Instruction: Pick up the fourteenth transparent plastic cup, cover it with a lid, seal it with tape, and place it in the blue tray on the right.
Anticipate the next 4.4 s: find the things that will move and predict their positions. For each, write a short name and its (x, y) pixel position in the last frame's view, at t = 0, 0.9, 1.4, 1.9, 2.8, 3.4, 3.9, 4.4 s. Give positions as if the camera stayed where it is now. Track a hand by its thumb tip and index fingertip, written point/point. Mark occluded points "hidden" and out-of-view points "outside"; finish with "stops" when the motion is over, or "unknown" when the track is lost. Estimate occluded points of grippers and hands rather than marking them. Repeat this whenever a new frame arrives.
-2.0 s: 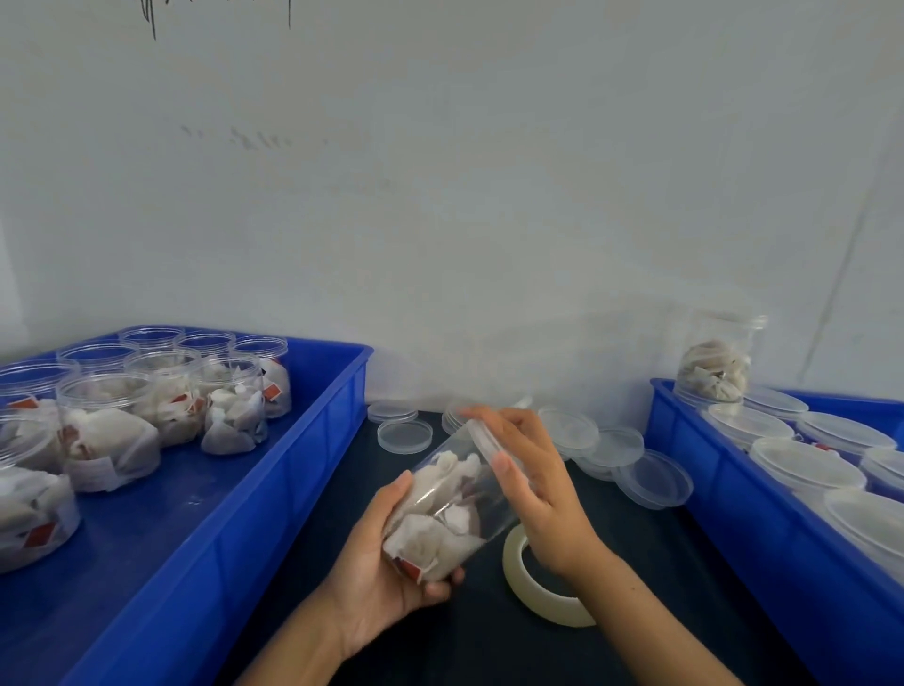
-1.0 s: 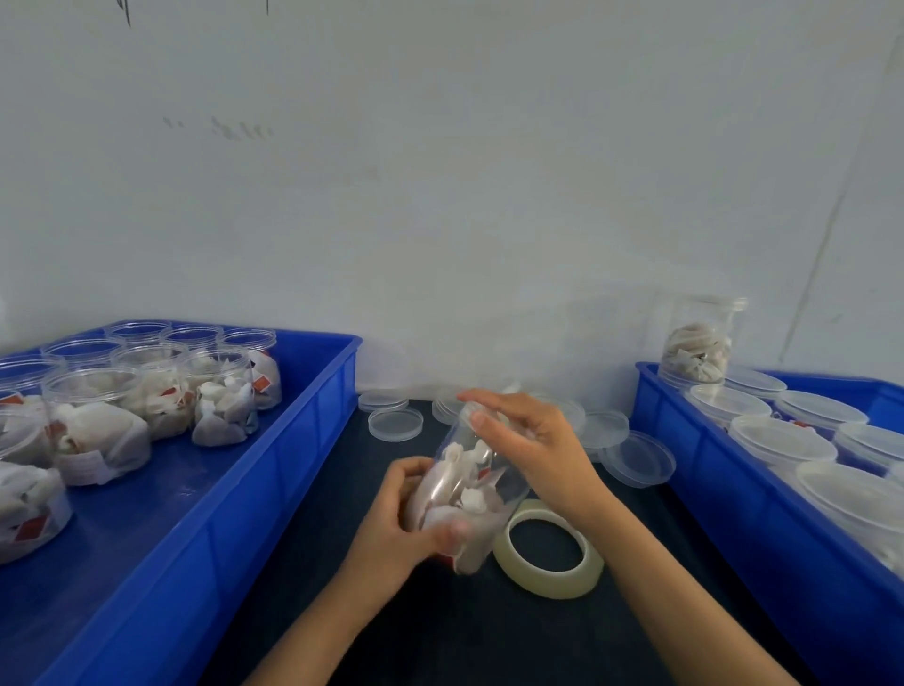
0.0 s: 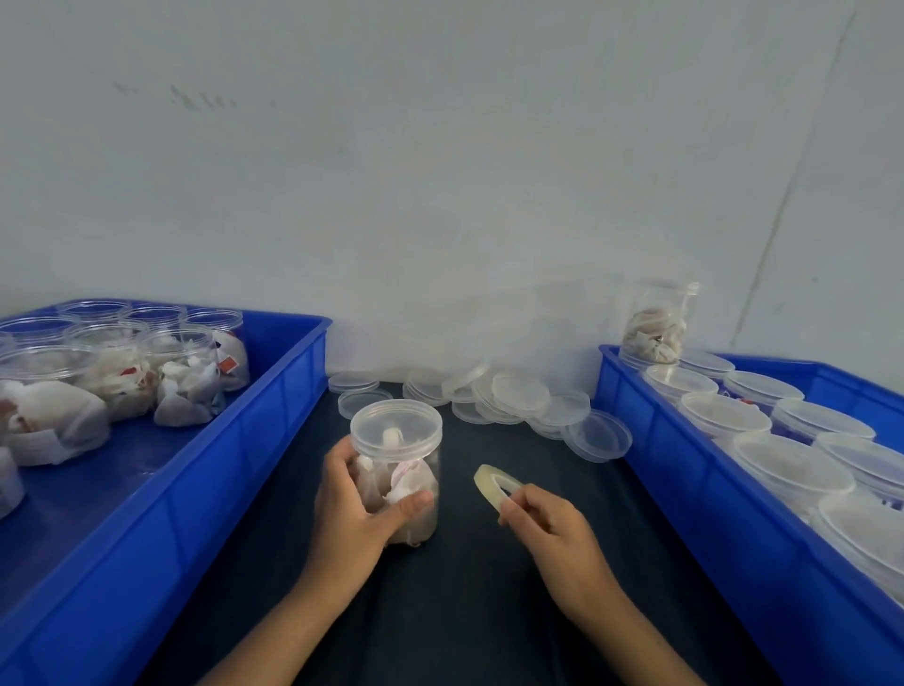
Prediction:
clear lidded plastic cup of tea bags: (397, 471) (397, 463) (397, 463) (397, 463) (421, 499) (441, 513) stops
roll of clear tape: (506, 496) (499, 506) (495, 508) (498, 507) (517, 452) (511, 435) (513, 437) (519, 441)
left hand: (431, 496)/(368, 436) (468, 515)/(473, 509) (449, 509)/(460, 515) (459, 502)/(460, 493) (455, 490)/(402, 397) (478, 511)/(428, 398) (478, 499)/(429, 400) (482, 508)/(435, 409)
right hand: (499, 499)/(509, 531) (466, 528)/(471, 552) (462, 523)/(464, 546) (482, 499)/(498, 513) (468, 468)/(484, 499) (477, 463)/(500, 504) (481, 468)/(502, 505) (480, 459)/(477, 467)

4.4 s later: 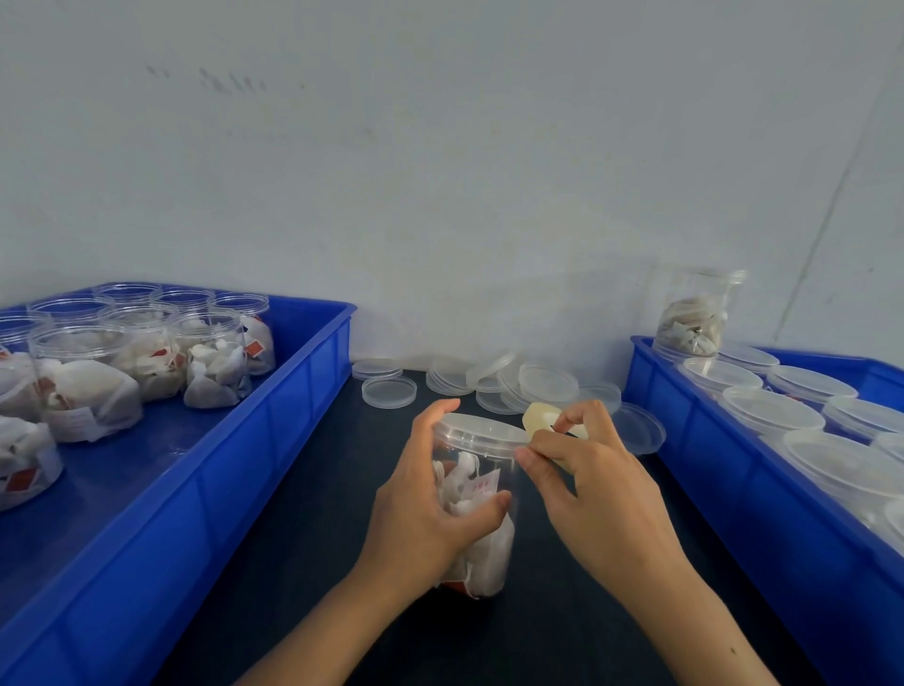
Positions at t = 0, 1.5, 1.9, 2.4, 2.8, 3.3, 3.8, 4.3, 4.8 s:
clear lidded plastic cup of tea bags: (473, 504) (440, 481) (445, 500) (459, 514) (467, 491) (440, 487) (449, 519) (456, 522) (454, 504)
roll of clear tape: (559, 431) (566, 474) (554, 451) (551, 457) (545, 521) (553, 465) (557, 474) (552, 483) (531, 492)
left hand: (516, 501)/(466, 397) (498, 470)/(440, 402) (487, 472)/(447, 402) (489, 490)/(437, 422) (480, 446)/(430, 385) (494, 469)/(423, 404) (493, 488)/(457, 424) (482, 445)/(481, 416) (504, 473)/(449, 424)
right hand: (513, 450)/(508, 458) (542, 468)/(552, 505) (529, 449)/(543, 493) (523, 455)/(543, 496) (499, 462)/(520, 512) (505, 479)/(534, 512) (527, 476)/(565, 505) (518, 475)/(547, 511) (493, 474)/(525, 521)

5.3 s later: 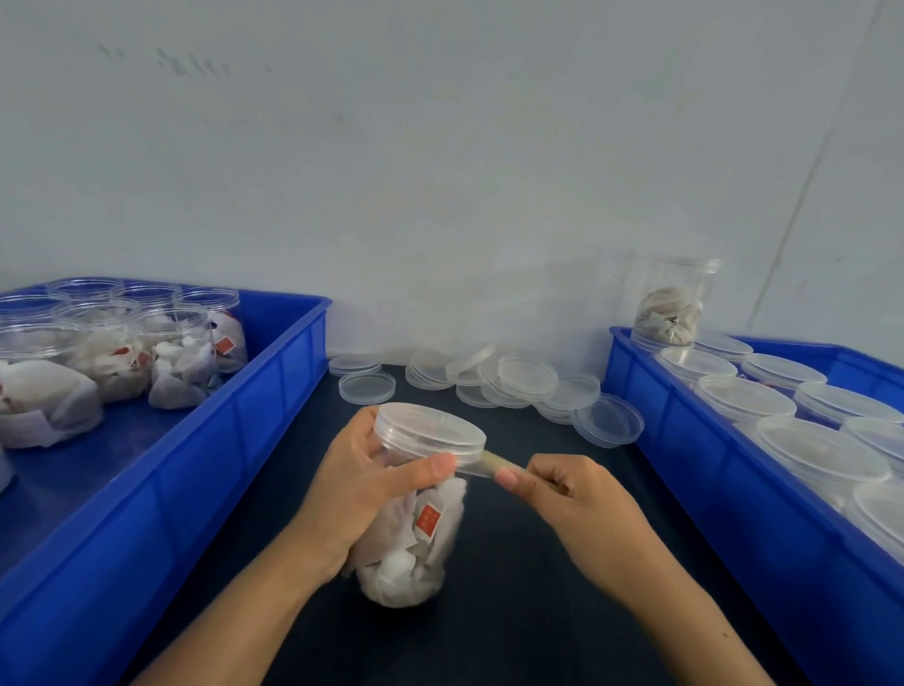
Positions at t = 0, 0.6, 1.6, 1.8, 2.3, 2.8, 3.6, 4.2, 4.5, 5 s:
clear lidded plastic cup of tea bags: (417, 505) (422, 513) (416, 512) (424, 520) (431, 509) (408, 503) (433, 514) (420, 507) (413, 519) (425, 529)
roll of clear tape: (517, 474) (527, 489) (535, 485) (536, 480) (531, 480) (509, 474) (531, 481) (515, 475) (516, 475) (524, 483)
left hand: (457, 486)/(427, 420) (440, 462)/(441, 425) (458, 495)/(437, 423) (457, 502)/(439, 425) (435, 438)/(439, 411) (444, 477)/(411, 406) (450, 486)/(436, 423) (462, 485)/(421, 405) (450, 496)/(433, 421) (448, 505)/(433, 430)
right hand: (500, 471)/(538, 505) (488, 477)/(526, 518) (512, 477)/(543, 511) (512, 474)/(538, 505) (495, 464)/(534, 513) (486, 480)/(518, 514) (493, 478)/(526, 500) (477, 485)/(513, 509) (489, 475)/(522, 495) (487, 484)/(523, 503)

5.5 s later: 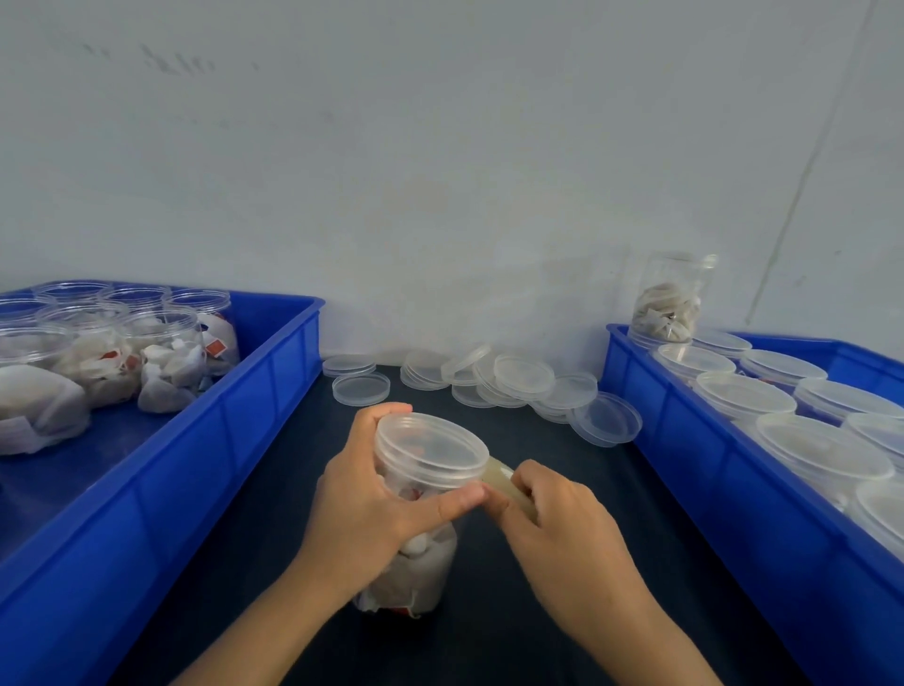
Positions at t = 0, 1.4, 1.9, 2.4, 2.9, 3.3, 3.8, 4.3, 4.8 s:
clear lidded plastic cup of tea bags: (420, 512) (419, 501) (421, 482) (434, 483) (444, 477) (450, 479) (463, 486) (497, 462) (432, 447)
roll of clear tape: (513, 489) (518, 485) (518, 484) (519, 484) (523, 479) (525, 473) (533, 470) (526, 474) (519, 477)
left hand: (485, 511)/(424, 410) (489, 515)/(419, 401) (509, 516)/(425, 395) (506, 530)/(432, 414) (503, 530)/(445, 411) (514, 524)/(453, 406) (531, 532)/(468, 408) (569, 521)/(496, 374) (498, 490)/(419, 371)
right hand: (469, 479)/(509, 514) (487, 480)/(520, 505) (490, 473)/(518, 502) (509, 477)/(517, 495) (513, 472)/(525, 493) (516, 464)/(527, 493) (527, 455)/(543, 492) (547, 438)/(560, 467) (497, 466)/(517, 493)

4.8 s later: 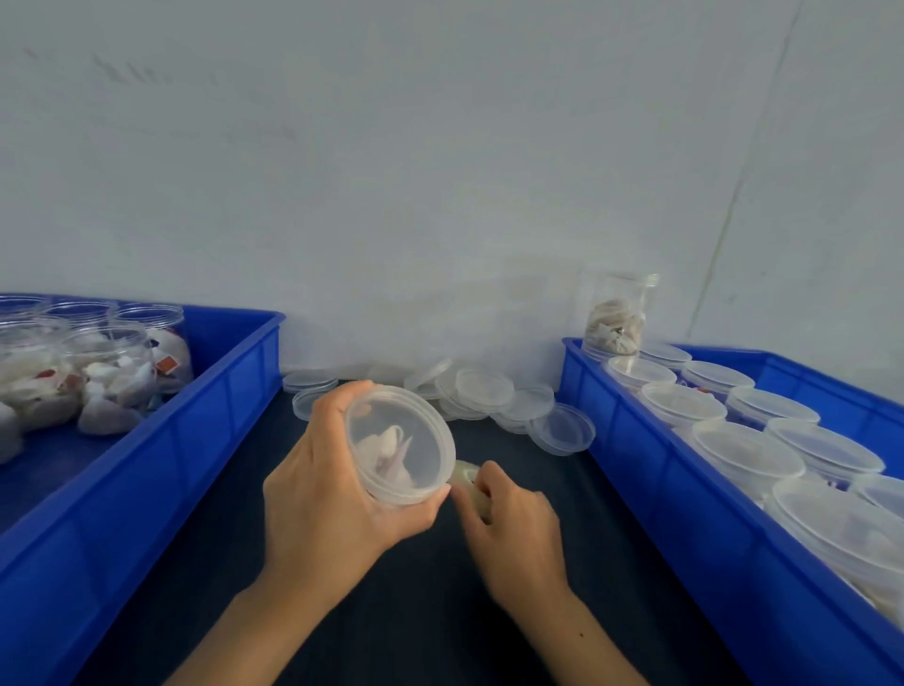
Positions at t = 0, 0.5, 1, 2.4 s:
clear lidded plastic cup of tea bags: (390, 461) (372, 484) (385, 507) (700, 333)
roll of clear tape: (476, 488) (473, 505) (471, 515) hidden
left hand: (454, 501)/(377, 387) (431, 467)/(352, 389) (419, 460)/(376, 414) (653, 349)/(652, 331)
right hand: (455, 477)/(475, 503) (429, 501)/(451, 526) (464, 449)/(447, 434) (668, 341)/(717, 322)

